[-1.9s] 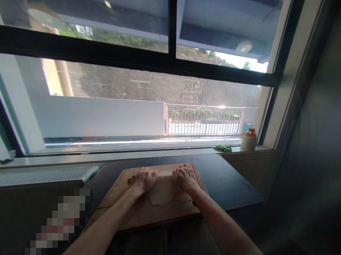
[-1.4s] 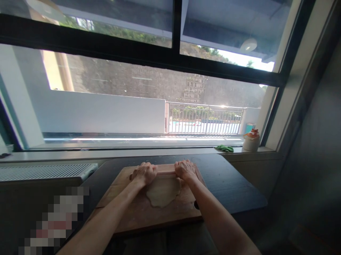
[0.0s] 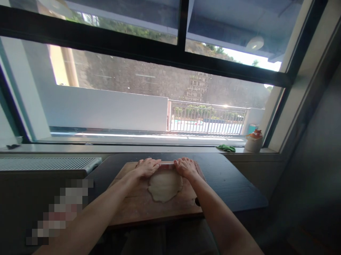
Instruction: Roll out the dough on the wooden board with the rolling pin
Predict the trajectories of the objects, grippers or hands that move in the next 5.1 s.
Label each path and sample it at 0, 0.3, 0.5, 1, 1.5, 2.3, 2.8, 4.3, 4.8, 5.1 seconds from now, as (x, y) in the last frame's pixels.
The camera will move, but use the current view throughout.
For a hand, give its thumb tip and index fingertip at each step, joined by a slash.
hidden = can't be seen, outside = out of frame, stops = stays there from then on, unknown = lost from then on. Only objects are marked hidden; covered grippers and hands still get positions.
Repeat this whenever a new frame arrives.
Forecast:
left hand: (160, 166)/(161, 163) (159, 164)/(161, 163) (155, 171)/(159, 166) (160, 162)/(161, 162) (157, 167)/(159, 164) (154, 169)/(157, 167) (157, 166)/(154, 166) (156, 165)/(150, 167) (154, 168)/(155, 167) (151, 172)/(154, 169)
right hand: (175, 164)/(179, 163) (175, 165)/(178, 165) (176, 174)/(177, 166) (174, 165)/(178, 164) (175, 170)/(178, 164) (175, 172)/(178, 169) (171, 167)/(174, 164) (169, 167)/(171, 164) (169, 169)/(172, 166) (168, 168)/(171, 167)

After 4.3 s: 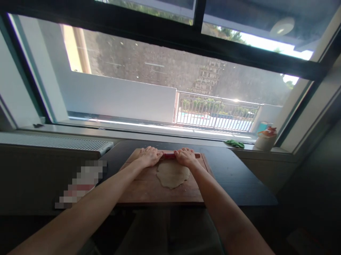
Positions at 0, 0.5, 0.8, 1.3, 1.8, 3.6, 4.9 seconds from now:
left hand: (163, 153)/(157, 154) (162, 155)/(162, 154) (159, 158)/(161, 156) (159, 153)/(158, 156) (156, 152)/(152, 153) (159, 153)/(154, 154) (166, 155)/(167, 152)
right hand: (175, 156)/(178, 153) (176, 157)/(178, 155) (175, 157)/(178, 156) (174, 156)/(176, 154) (171, 155)/(174, 154) (169, 155)/(171, 151) (186, 164)/(185, 161)

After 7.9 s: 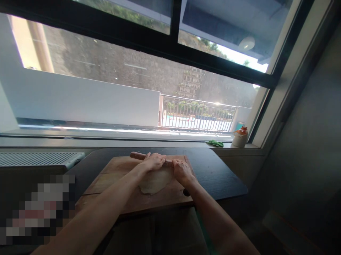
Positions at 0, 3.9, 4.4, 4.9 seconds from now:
wooden rolling pin: (160, 161) (154, 171) (141, 169) (140, 168)
left hand: (168, 163)/(166, 157) (146, 171)/(147, 167) (122, 164)/(123, 160) (118, 158)/(116, 159)
right hand: (169, 168)/(171, 164) (172, 178)/(174, 178) (161, 162)/(163, 157) (162, 158)/(164, 156)

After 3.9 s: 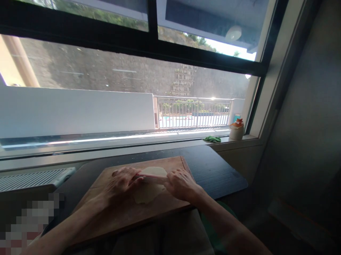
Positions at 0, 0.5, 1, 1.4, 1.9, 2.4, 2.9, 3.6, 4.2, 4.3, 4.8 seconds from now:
wooden rolling pin: (148, 178) (134, 177) (134, 176) (133, 177) (130, 179) (129, 187) (130, 186) (129, 186) (126, 193) (124, 194) (129, 198)
left hand: (140, 179)/(142, 174) (111, 175)/(114, 170) (106, 170)/(107, 171) (102, 173)/(105, 175) (100, 180)/(99, 191) (101, 186)/(99, 197) (100, 189)/(103, 190) (102, 191)/(102, 198) (96, 212)/(102, 210) (95, 213)/(102, 210) (102, 223)/(105, 208)
right hand: (167, 183)/(170, 182) (156, 166)/(159, 161) (157, 162)/(159, 159) (156, 164)/(157, 161) (156, 161)/(158, 156) (158, 171)/(160, 172) (160, 170)/(159, 173) (157, 167)/(159, 169) (148, 163)/(150, 158) (146, 161)/(148, 157) (162, 169)/(161, 169)

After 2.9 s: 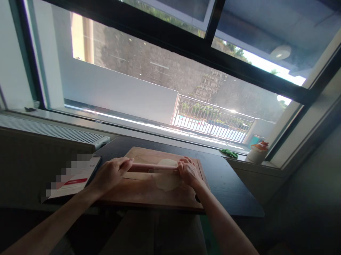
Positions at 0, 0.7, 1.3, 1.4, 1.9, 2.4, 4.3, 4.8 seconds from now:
wooden rolling pin: (153, 169) (152, 169) (147, 174) (146, 174) (150, 179) (150, 180) (159, 200) (164, 204)
left hand: (132, 162)/(131, 164) (134, 164)/(130, 170) (127, 180)/(129, 180) (126, 181)/(129, 180) (129, 191)/(132, 180) (130, 189)/(130, 185) unknown
right hand: (180, 165)/(177, 167) (177, 161)/(177, 163) (168, 154)/(171, 150) (167, 152)/(169, 149) (181, 164)/(179, 164) (174, 156)/(174, 154) (174, 163)/(176, 155) (175, 162)/(175, 157)

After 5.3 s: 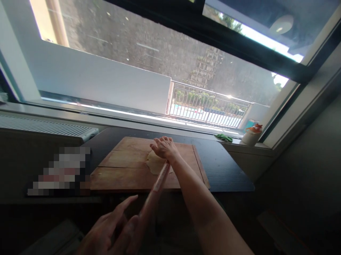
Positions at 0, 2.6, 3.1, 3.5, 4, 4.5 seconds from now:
wooden rolling pin: (154, 195) (127, 182) (125, 181) (130, 185) (167, 161) (158, 172)
right hand: (151, 145)/(155, 143) (157, 151)/(157, 149) (159, 151)/(158, 149) (170, 183)/(164, 170) (190, 173)/(185, 168) (176, 184)/(173, 179)

